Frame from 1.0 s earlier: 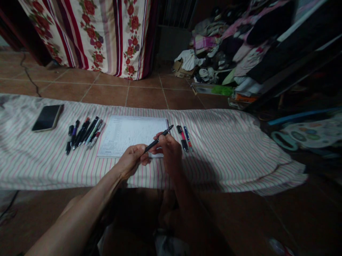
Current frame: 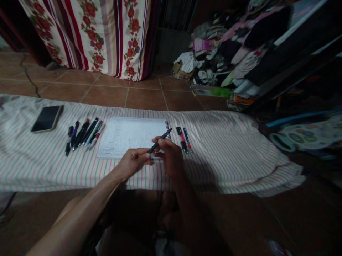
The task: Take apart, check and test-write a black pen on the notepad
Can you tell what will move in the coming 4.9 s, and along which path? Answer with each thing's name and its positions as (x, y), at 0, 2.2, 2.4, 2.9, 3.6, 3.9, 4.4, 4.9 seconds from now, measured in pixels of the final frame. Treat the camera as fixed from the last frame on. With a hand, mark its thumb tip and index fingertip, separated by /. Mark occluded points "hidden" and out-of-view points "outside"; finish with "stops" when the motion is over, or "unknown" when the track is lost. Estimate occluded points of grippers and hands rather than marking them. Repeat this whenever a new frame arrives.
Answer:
black pen: (158, 144) (153, 143) (153, 144) (154, 145) (152, 146) (150, 146) (150, 150) (139, 189)
left hand: (154, 154)/(156, 155) (152, 153)/(149, 154) (148, 152)/(148, 154) (149, 154)/(149, 152) (152, 150)/(150, 140) (152, 148)/(152, 144) (151, 152)/(152, 154) (135, 194)/(143, 168)
right hand: (161, 139)/(155, 139) (157, 136)/(157, 137) (155, 137)/(157, 140) (157, 137)/(158, 145) (153, 139)/(155, 143) (151, 139)/(152, 145) (153, 152)/(149, 146) (151, 190)/(147, 186)

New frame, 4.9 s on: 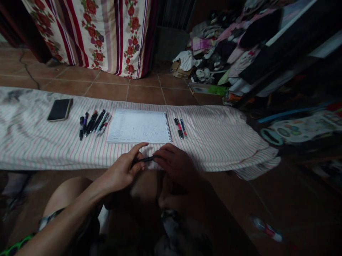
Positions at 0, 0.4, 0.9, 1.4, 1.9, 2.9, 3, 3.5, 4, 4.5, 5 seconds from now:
black pen: (146, 159) (140, 218) outside outside outside outside outside outside outside outside outside
left hand: (143, 163)/(149, 145) (132, 224)/(143, 192) outside outside outside outside outside outside outside outside outside
right hand: (156, 159)/(153, 158) (147, 213)/(149, 211) unknown

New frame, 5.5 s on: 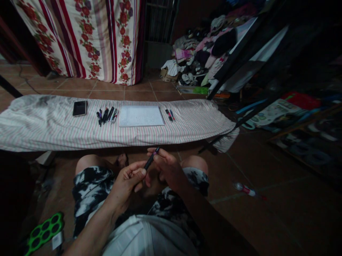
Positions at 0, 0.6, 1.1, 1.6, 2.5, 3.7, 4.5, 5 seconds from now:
right hand: (154, 155)/(149, 152) (155, 154)/(150, 148) (154, 156)/(149, 151) (151, 157)/(150, 158) (148, 151)/(150, 158) (147, 157)/(150, 159) (146, 160)/(149, 161) (150, 157)/(146, 153)

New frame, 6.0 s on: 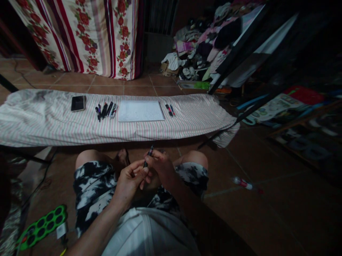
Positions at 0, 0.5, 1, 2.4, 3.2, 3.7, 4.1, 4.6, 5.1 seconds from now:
black pen: (146, 164) (143, 162) (144, 164) (144, 164) (142, 166) (143, 169) (142, 167) (144, 172) (143, 176)
left hand: (151, 167)/(151, 161) (147, 164)/(148, 164) (148, 166)/(149, 166) (146, 168)/(149, 168) (145, 169)/(145, 164) (145, 173)/(146, 165) (144, 171)/(147, 168) (144, 177)/(147, 179) (141, 184)/(144, 173)
right hand: (146, 157)/(144, 159) (154, 149)/(145, 148) (150, 152)/(149, 151) (151, 152)/(146, 149) (149, 154)/(147, 156) (149, 154)/(154, 161) (148, 156)/(147, 154) (157, 166)/(157, 168) (152, 168)/(159, 177)

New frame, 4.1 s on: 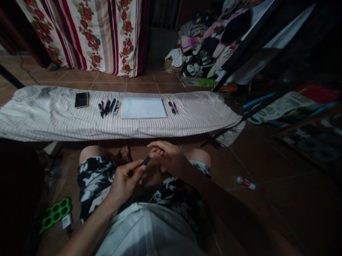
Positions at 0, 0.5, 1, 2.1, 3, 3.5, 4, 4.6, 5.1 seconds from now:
black pen: (144, 164) (145, 168) (145, 172) (143, 172) (142, 172) (141, 171) (144, 173) (143, 171) (141, 171)
left hand: (146, 168)/(149, 165) (146, 173)/(149, 175) (142, 179)/(146, 170) (143, 178)/(146, 164) (144, 177)/(148, 171) (143, 174)/(147, 172) (146, 178)/(149, 170) (145, 176)/(148, 170) (142, 174)/(147, 172)
right hand: (150, 153)/(149, 150) (159, 162)/(159, 165) (154, 164)/(161, 173) (152, 162)/(160, 168) (152, 165)/(156, 167) (146, 163)/(145, 160) (147, 158)/(158, 168) (148, 162)/(152, 164) (148, 163)/(145, 162)

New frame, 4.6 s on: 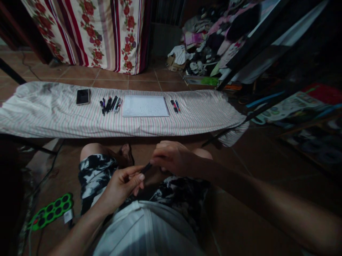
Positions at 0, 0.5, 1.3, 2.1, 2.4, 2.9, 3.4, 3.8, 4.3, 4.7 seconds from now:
left hand: (146, 175)/(149, 169) (144, 173)/(148, 171) (143, 173)/(146, 165) (145, 174)/(146, 162) (141, 169)/(144, 162) (144, 170)/(147, 162) (145, 170)/(143, 158) (143, 169)/(142, 158) (143, 171)/(141, 158) (142, 172)/(140, 157)
right hand: (150, 161)/(153, 163) (150, 162)/(147, 161) (149, 159)/(149, 160) (149, 156)/(153, 160) (148, 155)/(150, 154) (148, 153)/(154, 159) (147, 153)/(153, 159) (149, 156)/(147, 156) (149, 160)/(144, 157) (146, 161)/(149, 160)

